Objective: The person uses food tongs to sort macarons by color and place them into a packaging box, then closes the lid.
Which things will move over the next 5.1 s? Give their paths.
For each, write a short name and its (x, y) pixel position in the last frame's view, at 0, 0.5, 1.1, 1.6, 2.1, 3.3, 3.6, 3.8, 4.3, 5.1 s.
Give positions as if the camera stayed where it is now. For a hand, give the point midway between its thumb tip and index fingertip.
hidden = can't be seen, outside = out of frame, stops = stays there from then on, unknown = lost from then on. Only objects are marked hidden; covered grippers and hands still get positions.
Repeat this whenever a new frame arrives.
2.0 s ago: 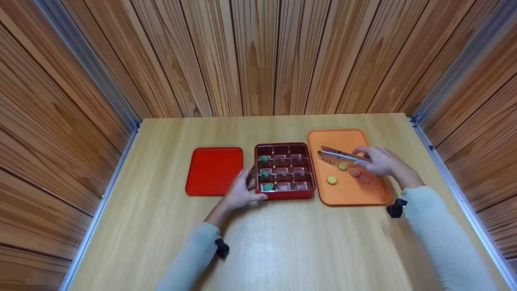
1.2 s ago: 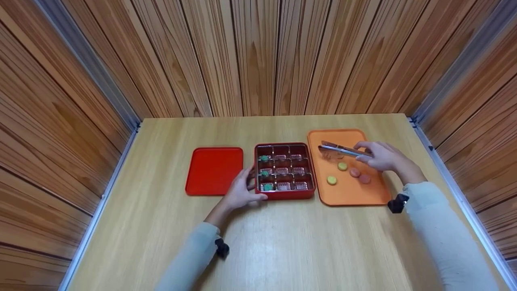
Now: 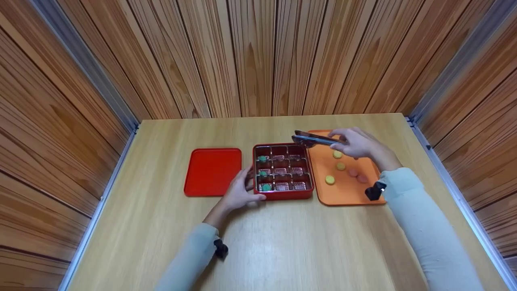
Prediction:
metal food tongs: (320, 139) (305, 140) (297, 146) (296, 148) (297, 148) (332, 155) (343, 157) (352, 159) (367, 166) (370, 168)
pink macaron: (301, 141) (287, 143) (278, 152) (278, 155) stops
right hand: (332, 144) (317, 144) (310, 151) (309, 152) (310, 151) (343, 160) (354, 162) (363, 165) (379, 172) (382, 176)

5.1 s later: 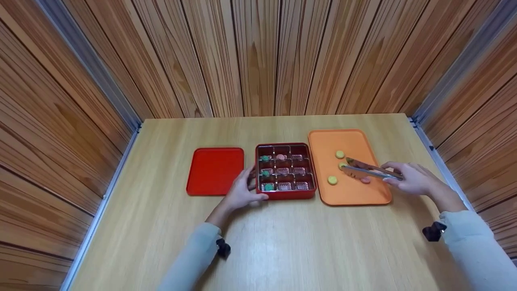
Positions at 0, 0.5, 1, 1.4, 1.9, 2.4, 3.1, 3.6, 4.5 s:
metal food tongs: (373, 169) (374, 170) (377, 164) (378, 161) (372, 152) (354, 146) (328, 144) (314, 148) (302, 159)
pink macaron: (355, 173) (354, 172) (354, 165) (354, 162) (348, 154) (330, 150) (306, 149) (292, 154) (281, 167)
right hand: (384, 176) (384, 178) (388, 172) (389, 168) (384, 160) (367, 153) (342, 150) (331, 152) (316, 162)

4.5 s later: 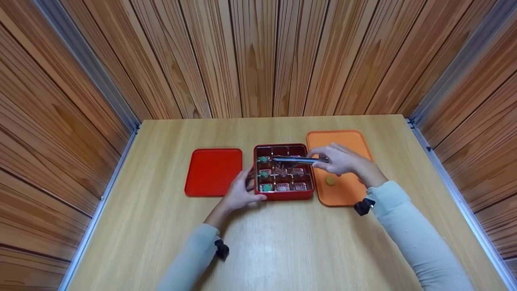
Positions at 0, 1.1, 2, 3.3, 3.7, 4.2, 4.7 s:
metal food tongs: (300, 160) (316, 154) (352, 160) (382, 176) (382, 175) (383, 172) (378, 166)
pink macaron: (364, 179) (364, 179) (364, 179) (364, 179) (362, 179) (362, 175) (358, 169)
right hand: (314, 163) (329, 159) (362, 166) (393, 183) (394, 183) (395, 180) (390, 174)

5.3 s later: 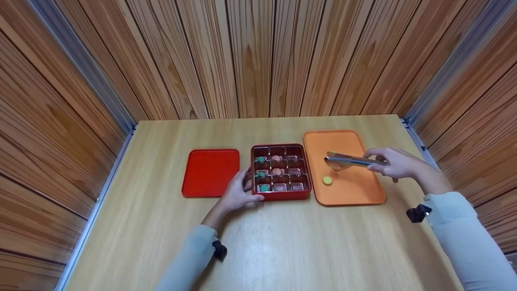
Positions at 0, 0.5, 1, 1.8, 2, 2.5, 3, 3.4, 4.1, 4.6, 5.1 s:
metal food tongs: (355, 160) (340, 158) (325, 160) (302, 168) (300, 171) (298, 176) (298, 175) (304, 165) (326, 154) (341, 151) (348, 151)
pink macaron: (334, 165) (319, 163) hidden hidden hidden (280, 185) stops
right hand: (368, 166) (353, 164) (338, 165) (316, 171) (313, 174) (312, 177) (313, 176) (317, 170) (338, 159) (352, 157) (359, 157)

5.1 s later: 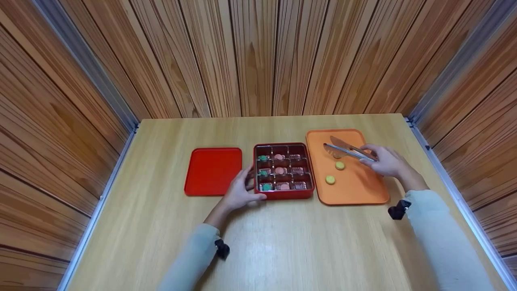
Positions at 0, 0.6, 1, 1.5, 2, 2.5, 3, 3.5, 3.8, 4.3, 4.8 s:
metal food tongs: (351, 150) (355, 154) (356, 154) (356, 150) (348, 147) (335, 144) (324, 144) (316, 146) (314, 149) (313, 148) (318, 148)
yellow macaron: (337, 154) (337, 154) (339, 152) (338, 149) (329, 144) (316, 143) (304, 143) (296, 147) (294, 151) (294, 156) (294, 156)
right hand: (363, 156) (366, 160) (366, 161) (366, 158) (359, 153) (347, 151) (336, 151) (329, 152) (326, 155) (324, 155) (330, 155)

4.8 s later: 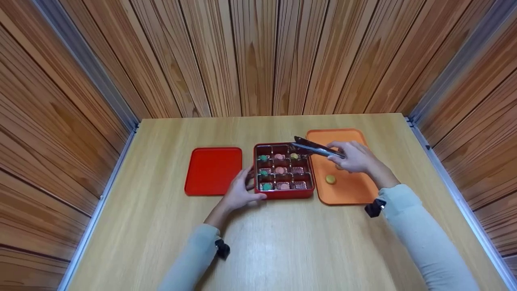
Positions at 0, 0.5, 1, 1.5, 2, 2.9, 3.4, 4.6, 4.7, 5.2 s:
metal food tongs: (318, 148) (330, 147) (341, 151) (353, 157) (357, 161) (360, 163) (363, 160) (348, 153) (347, 151) (340, 147)
yellow macaron: (340, 165) (340, 165) (340, 165) (340, 165) (340, 165) (341, 163) (342, 161) (328, 154) (327, 152) (319, 148)
right hand: (330, 155) (343, 155) (354, 158) (367, 163) (371, 168) (372, 171) (374, 168) (362, 160) (361, 158) (355, 154)

